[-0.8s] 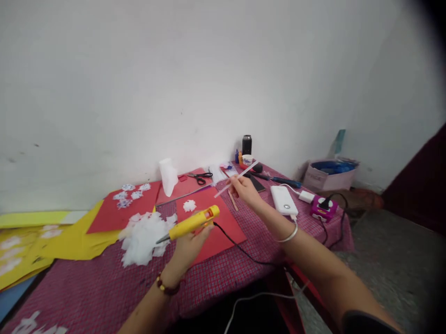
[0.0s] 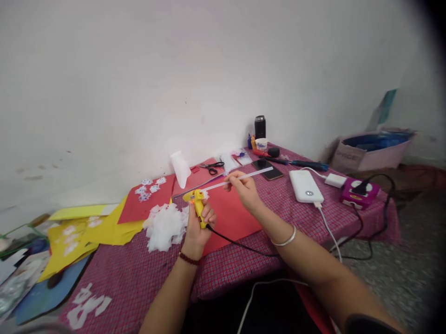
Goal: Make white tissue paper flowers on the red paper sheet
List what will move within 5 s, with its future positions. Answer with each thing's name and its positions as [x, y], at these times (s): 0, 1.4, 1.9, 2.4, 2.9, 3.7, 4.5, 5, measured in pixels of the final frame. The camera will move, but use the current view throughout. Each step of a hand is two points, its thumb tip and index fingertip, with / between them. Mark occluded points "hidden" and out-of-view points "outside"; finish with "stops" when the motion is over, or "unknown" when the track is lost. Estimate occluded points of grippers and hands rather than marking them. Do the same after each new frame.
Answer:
yellow hot glue gun: [198, 202] [194, 218] [194, 209] [223, 191] [225, 178] [227, 175] [229, 173] [229, 178]
long translucent glue stick: [238, 178] [231, 185] [232, 186] [267, 172] [242, 160] [240, 157] [244, 157] [256, 148]
left hand: [192, 200]/[206, 202] [215, 210]/[214, 216] [222, 212]/[221, 214] [234, 246]/[237, 242] [219, 238]/[221, 233] [217, 237]/[221, 232] [215, 237]/[220, 230] [211, 237]/[218, 229]
right hand: [229, 176]/[225, 182] [219, 187]/[221, 199] [209, 208]/[206, 207] [223, 204]/[221, 203] [229, 188]/[229, 186] [226, 183]/[229, 179] [232, 182]/[228, 177] [230, 184]/[229, 182]

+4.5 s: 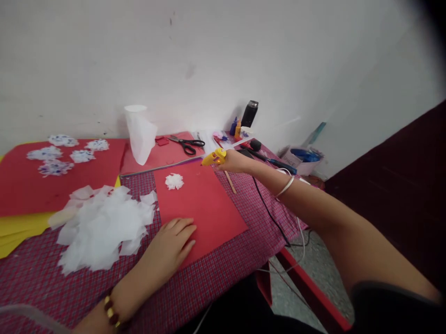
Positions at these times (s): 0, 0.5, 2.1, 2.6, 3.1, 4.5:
yellow hot glue gun: [215, 158] [213, 164] [217, 167] [216, 170] [215, 172] hidden
long translucent glue stick: [240, 143] [257, 137] [274, 141] [271, 137] [267, 133] [263, 134]
left hand: [191, 238]/[197, 229] [186, 239]/[196, 229] [185, 244]/[196, 236] [219, 182]/[224, 180] [226, 148]/[226, 153] [222, 149]/[223, 155]
right hand: [218, 170]/[212, 163] [214, 172]/[211, 169] [217, 173]/[217, 173] unknown

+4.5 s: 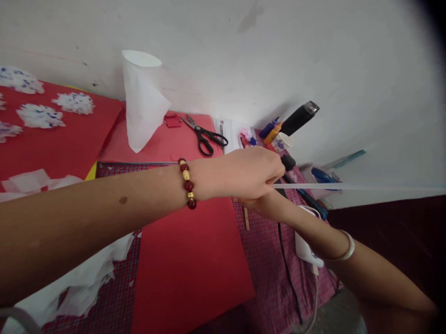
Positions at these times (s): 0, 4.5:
long translucent glue stick: [345, 186] [361, 288]
left hand: [260, 182]/[259, 193] [305, 243]/[301, 238]
right hand: [236, 196]/[231, 190] [248, 206]/[237, 204]

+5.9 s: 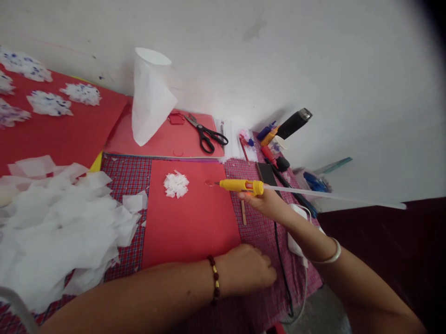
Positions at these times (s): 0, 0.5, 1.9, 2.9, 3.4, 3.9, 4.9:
yellow hot glue gun: [242, 186] [240, 183] [234, 192] [240, 188] [233, 182] [234, 185] [239, 186]
long translucent glue stick: [333, 197] [322, 195] [326, 236] [328, 206] [317, 199] [314, 199] [318, 203]
right hand: [238, 195]/[234, 191] [236, 191]/[232, 187] [270, 201]/[253, 200] [237, 194]/[240, 196] [230, 190]/[231, 191] [230, 191]/[231, 191] [236, 193]/[238, 195]

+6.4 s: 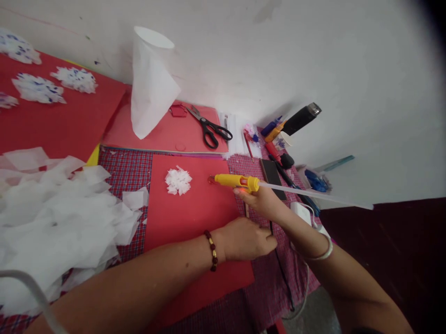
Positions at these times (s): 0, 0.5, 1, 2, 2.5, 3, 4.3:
yellow hot glue gun: [238, 182] [241, 189] [242, 181] [237, 184] [241, 182] [298, 170] [308, 197]
long translucent glue stick: [316, 195] [319, 198] [318, 195] [311, 194] [309, 170] [342, 207] [358, 272]
left hand: [266, 241]/[263, 244] [265, 241]/[263, 243] [264, 241]/[262, 244] [263, 241]/[261, 244] [259, 240]/[257, 242] [253, 234]/[253, 238] [158, 312]/[186, 298]
right hand: [233, 190]/[234, 190] [238, 196]/[239, 194] [238, 189]/[238, 188] [233, 191]/[236, 191] [240, 190]/[237, 189] [296, 184]/[293, 173] [312, 197]/[310, 196]

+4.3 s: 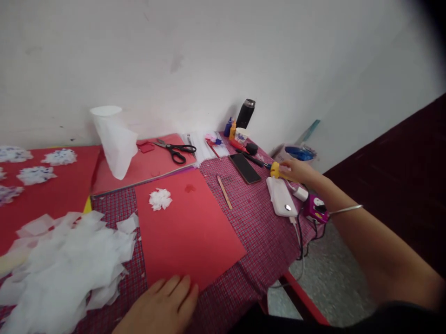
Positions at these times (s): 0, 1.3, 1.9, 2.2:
thin wooden stick: [224, 192] [208, 180] [221, 163] [221, 160]
small white tissue square: [128, 224] [126, 225] [175, 174] [179, 171]
left hand: [171, 308]/[194, 291] [119, 222]/[114, 230] [179, 174]/[176, 174] [177, 170]/[179, 173]
right hand: [274, 170]/[274, 170] [193, 177]/[187, 174] [207, 166]/[204, 168] [207, 161]/[202, 167]

